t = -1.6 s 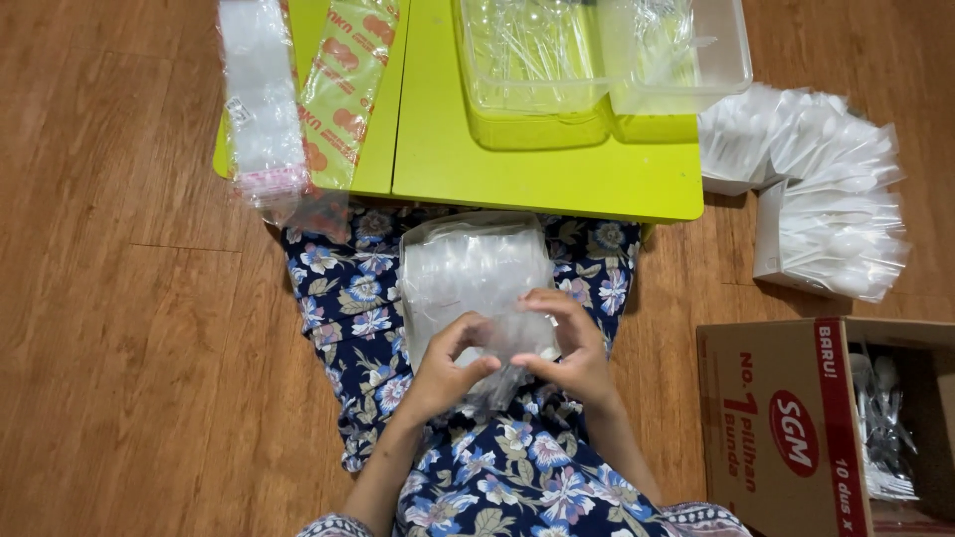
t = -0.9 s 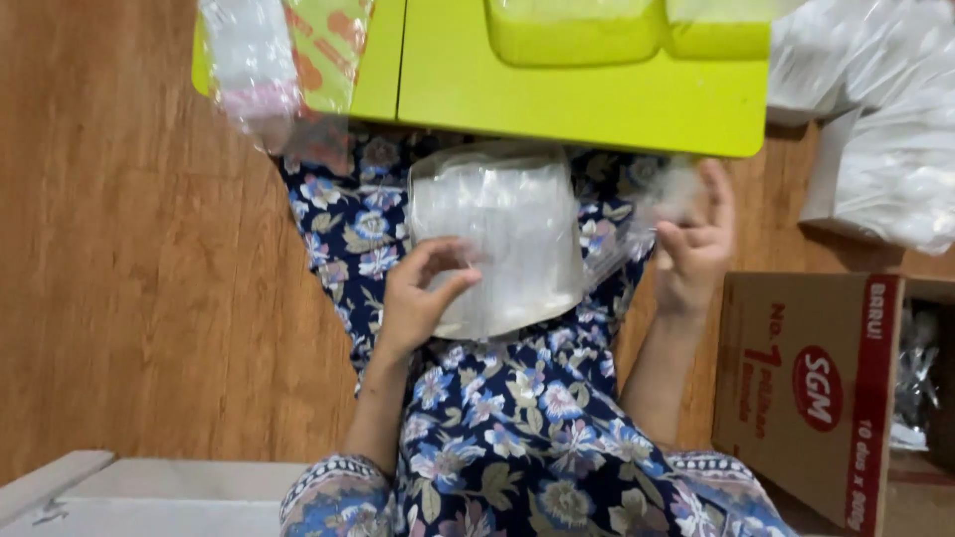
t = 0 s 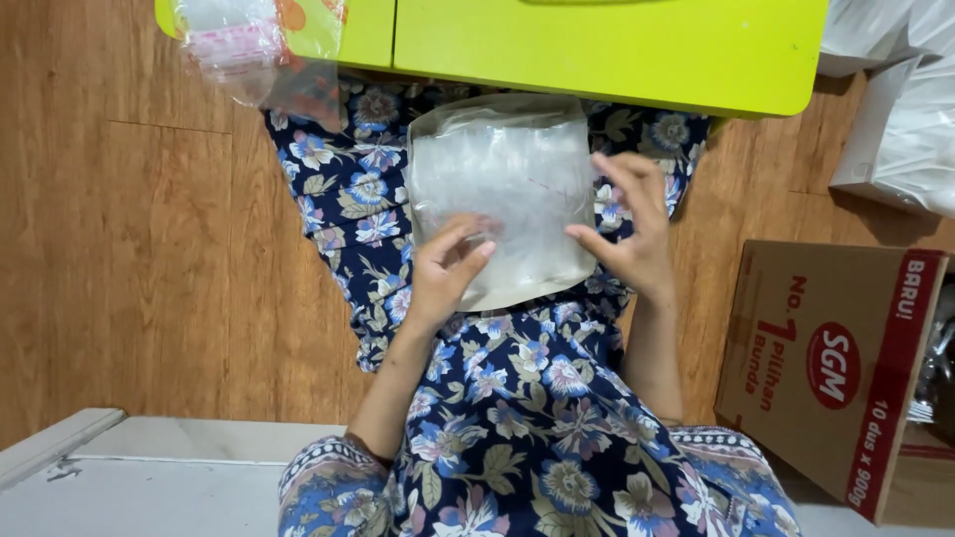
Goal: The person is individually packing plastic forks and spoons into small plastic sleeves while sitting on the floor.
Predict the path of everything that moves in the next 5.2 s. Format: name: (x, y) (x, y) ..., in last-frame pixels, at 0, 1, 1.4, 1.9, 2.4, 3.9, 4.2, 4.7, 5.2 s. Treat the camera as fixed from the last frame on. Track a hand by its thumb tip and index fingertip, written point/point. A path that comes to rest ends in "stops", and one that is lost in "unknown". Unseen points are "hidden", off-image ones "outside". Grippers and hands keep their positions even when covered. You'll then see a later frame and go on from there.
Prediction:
white carton of wrapped cutlery: (501, 201) (502, 215) (498, 214) (502, 215) (514, 217) (794, 239) (810, 210) (812, 154) (794, 150)
clear wrapped cutlery packet: (560, 201) (506, 221) hidden hidden hidden hidden hidden hidden hidden
left hand: (499, 246)/(497, 228) (454, 234)/(432, 196) (507, 233)/(501, 188) (503, 223)/(497, 191) (445, 222)/(389, 181) (769, 240)/(743, 148) (791, 201)/(761, 136) (778, 161)/(757, 101) (768, 151)/(738, 106)
right hand: (560, 222)/(592, 155) (507, 234)/(494, 209) (505, 216)/(498, 184) (576, 188)/(559, 163) (597, 201)/(626, 131) (843, 273)/(862, 233) (857, 246)/(902, 219) (857, 171)/(894, 133) (858, 140)/(859, 124)

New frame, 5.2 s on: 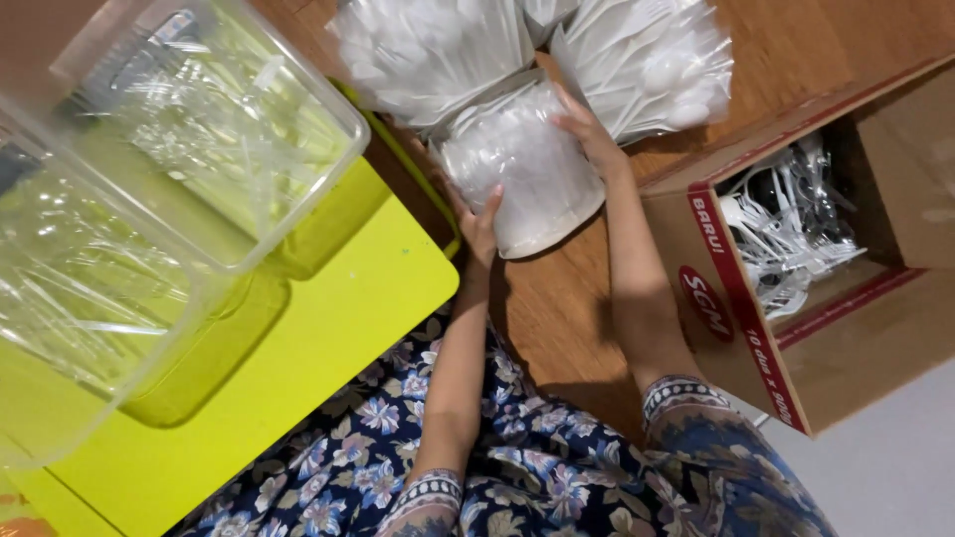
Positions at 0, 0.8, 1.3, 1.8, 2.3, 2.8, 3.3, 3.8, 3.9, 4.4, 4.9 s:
white carton of wrapped cutlery: (519, 167) (497, 55) stops
SGM cardboard box of cutlery: (798, 254) (784, 209) (779, 218) (734, 247) (636, 344) stops
clear plastic sleeve: hidden hidden hidden hidden hidden hidden outside outside outside (163, 444) (235, 336)
left hand: (498, 192)/(449, 168) (776, 235)/(747, 215) (746, 274)/(717, 262) (645, 303)/(646, 276) outside outside outside outside outside (97, 408)/(63, 387) (207, 294)/(192, 282)
right hand: (555, 118)/(552, 86) (727, 273)/(744, 281) (696, 315)/(718, 318) (635, 290)/(644, 276) (206, 464)/(147, 461) outside outside outside outside (40, 380)/outside outside

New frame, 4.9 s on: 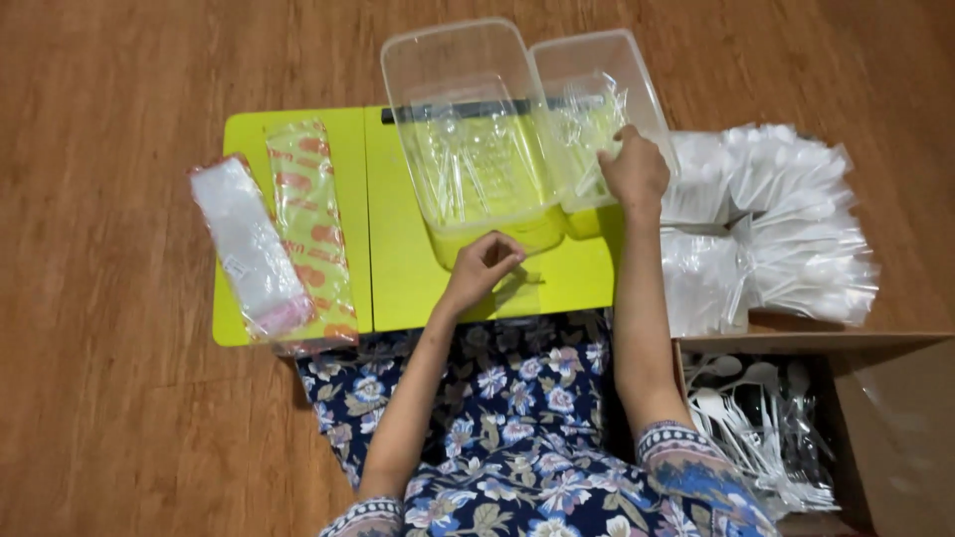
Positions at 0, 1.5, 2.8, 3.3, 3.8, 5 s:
clear plastic fork: hidden (659, 110) (564, 218) (567, 204) (547, 243) (526, 270)
left hand: (522, 263)/(521, 253) (520, 258)/(518, 236) (526, 251)/(523, 228) (525, 251)/(522, 224) (527, 267)/(532, 234) (527, 254)/(528, 225)
right hand: (604, 156)/(620, 143) (627, 125)/(653, 109) (571, 206)/(588, 195) (554, 215)/(572, 199) (565, 208)/(576, 185) (465, 170)/(463, 147)

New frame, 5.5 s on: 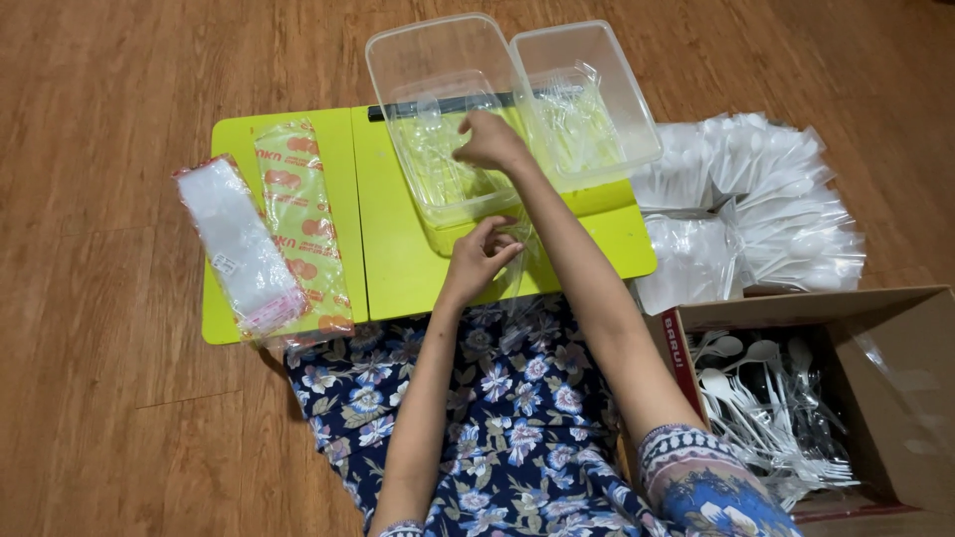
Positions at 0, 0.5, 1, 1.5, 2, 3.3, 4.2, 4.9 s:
clear plastic sleeve: (516, 283) (507, 290) (504, 285) (506, 286) (507, 289) (501, 281) (497, 286) (492, 282)
clear plastic fork: (518, 268) (512, 274) (509, 269) (513, 270) (518, 269) (508, 272) (504, 277) (496, 279)
clear plastic spoon: (472, 157) (535, 201) (537, 218) (536, 210) (524, 245) (507, 235) (511, 266) (494, 271)
left hand: (520, 249)/(516, 221) (514, 252)/(508, 222) (510, 251)/(507, 220) (512, 250)/(512, 224) (515, 267)/(517, 222) (513, 259)/(505, 227) (515, 269)/(514, 224) (508, 250)/(498, 205)
right hand: (455, 158)/(464, 136) (546, 170)/(564, 136) (546, 202)/(563, 183) (515, 227)/(572, 170) (536, 214)/(546, 186) (520, 225)/(523, 197) (548, 212)/(561, 195) (507, 233)/(506, 212)

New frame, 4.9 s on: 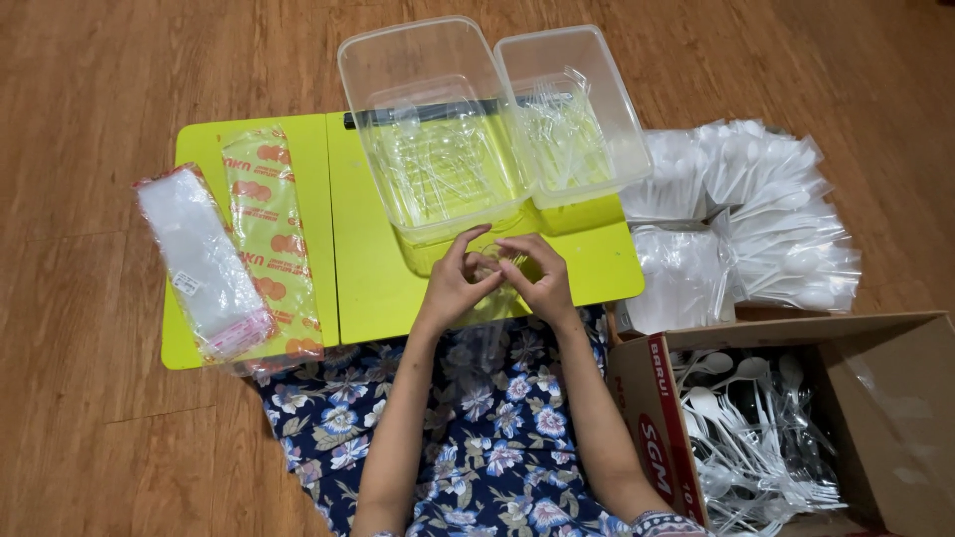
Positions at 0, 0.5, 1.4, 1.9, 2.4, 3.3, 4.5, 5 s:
clear plastic sleeve: (482, 313) (483, 314) (487, 316) (420, 315) (321, 176) (482, 304) (492, 304) (494, 307)
clear plastic fork: (486, 310) (487, 313) (490, 316) (421, 318) (323, 179) (483, 307) hidden (488, 315)
clear plastic spoon: (485, 301) (487, 304) (487, 313) (417, 313) (320, 175) (481, 303) hidden (488, 315)
left hand: (499, 278)/(489, 229) (500, 270)/(482, 227) (483, 274)/(487, 268) (381, 243)/(390, 234) (278, 151)/(272, 139) (478, 269)/(473, 237) (488, 283)/(499, 277) (508, 334)/(487, 268)
right hand: (498, 262)/(497, 240) (515, 250)/(512, 249) (521, 260)/(501, 244) (532, 246)/(529, 209) (532, 258)/(528, 221) (511, 260)/(500, 239) (493, 313)/(498, 295) (513, 306)/(505, 300)

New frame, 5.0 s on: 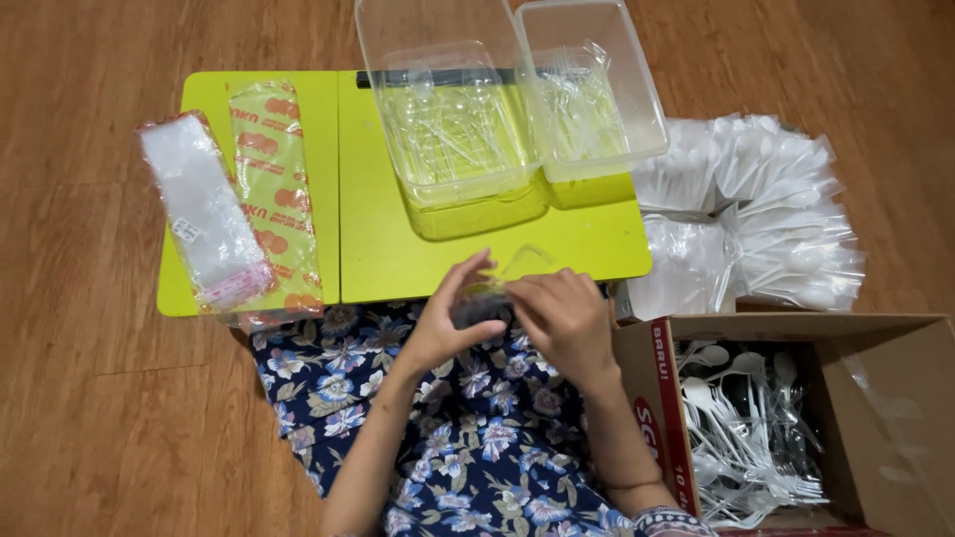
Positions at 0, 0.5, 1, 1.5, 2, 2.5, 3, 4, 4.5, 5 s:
clear plastic sleeve: (495, 295) (493, 274) (515, 264) (578, 261) (575, 268) (529, 271) (520, 265) (517, 287) stops
clear plastic fork: (489, 303) (501, 289) (512, 293) (562, 273) (567, 276) (527, 286) (518, 286) (516, 302) stops
clear plastic spoon: (489, 303) (501, 289) (512, 290) (562, 273) (567, 276) (527, 286) (518, 286) (515, 302) stops
left hand: (508, 323)/(491, 254) (507, 292)/(492, 273) (520, 308)/(508, 288) (524, 333)/(520, 316) (527, 342)/(500, 344) (509, 245)/(506, 212) (516, 249)/(513, 234) (509, 260)/(510, 244) (508, 262)/(514, 252) (505, 260)/(511, 239)
right hand: (515, 295)/(508, 289) (497, 330)/(513, 285) (505, 317)/(511, 319) (533, 301)/(532, 298) (555, 290)/(561, 259) (521, 307)/(518, 276) (524, 253)/(528, 232) (530, 260)/(526, 250) stops

